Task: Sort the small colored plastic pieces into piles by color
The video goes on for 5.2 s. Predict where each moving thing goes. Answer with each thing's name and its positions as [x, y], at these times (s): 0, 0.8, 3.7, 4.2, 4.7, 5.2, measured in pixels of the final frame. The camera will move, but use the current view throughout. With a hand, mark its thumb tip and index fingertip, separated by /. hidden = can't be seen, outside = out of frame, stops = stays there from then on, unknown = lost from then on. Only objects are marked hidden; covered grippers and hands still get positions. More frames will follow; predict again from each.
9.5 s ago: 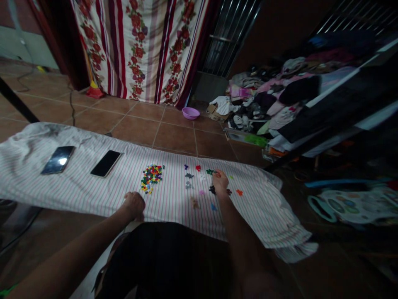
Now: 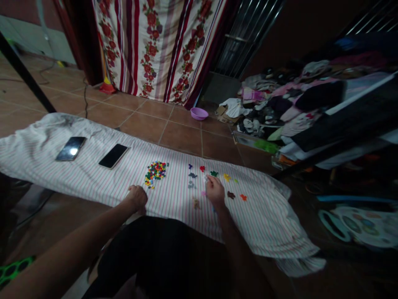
small yellow plastic piece: hidden [152, 188] [229, 181] hidden hidden hidden
right hand: [209, 182]/[205, 177] [153, 191]/[150, 186] [228, 180]/[229, 178] unknown

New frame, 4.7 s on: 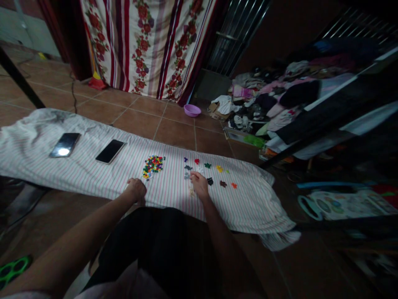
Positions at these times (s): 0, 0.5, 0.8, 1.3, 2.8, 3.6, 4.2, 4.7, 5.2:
small light blue plastic piece: hidden hidden hidden [150, 173] [188, 190] [212, 197] [211, 196] hidden hidden
left hand: [139, 203]/[141, 195] [140, 201]/[142, 193] [141, 202]/[143, 193] [140, 200]/[142, 193] [139, 199]/[140, 194] [138, 203]/[141, 199] [132, 190]/[132, 189] [133, 172]/[134, 168] [133, 171]/[133, 167]
right hand: [193, 176]/[189, 173] [152, 177]/[148, 175] [152, 177]/[148, 175] [151, 177]/[148, 174] [194, 194]/[192, 191] [214, 202]/[209, 194] [214, 204]/[210, 194] [212, 196]/[210, 192] [155, 174]/[154, 169]

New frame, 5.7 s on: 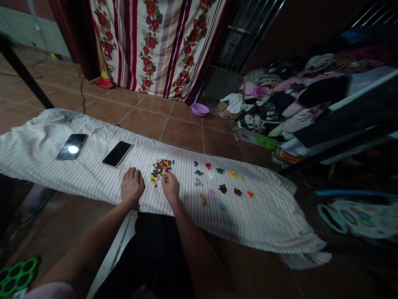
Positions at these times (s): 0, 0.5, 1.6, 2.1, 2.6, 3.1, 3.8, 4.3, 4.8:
small light blue plastic piece: [164, 174] hidden [227, 212] [224, 207] [223, 204] [223, 206] hidden hidden hidden

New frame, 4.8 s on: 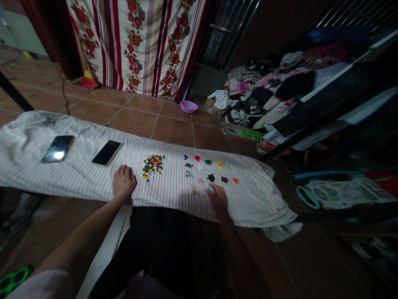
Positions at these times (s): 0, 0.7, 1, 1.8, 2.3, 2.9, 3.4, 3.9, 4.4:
small light blue plastic piece: hidden hidden hidden hidden [153, 174] [158, 171] [166, 177] [172, 193] [216, 193]
right hand: [209, 188]/[209, 185] [159, 180]/[154, 177] [154, 175]/[149, 172] [153, 176]/[148, 173] [152, 178]/[151, 176] [158, 171]/[158, 172] [167, 176]/[166, 177] [173, 191]/[173, 193] [216, 196]/[215, 193]

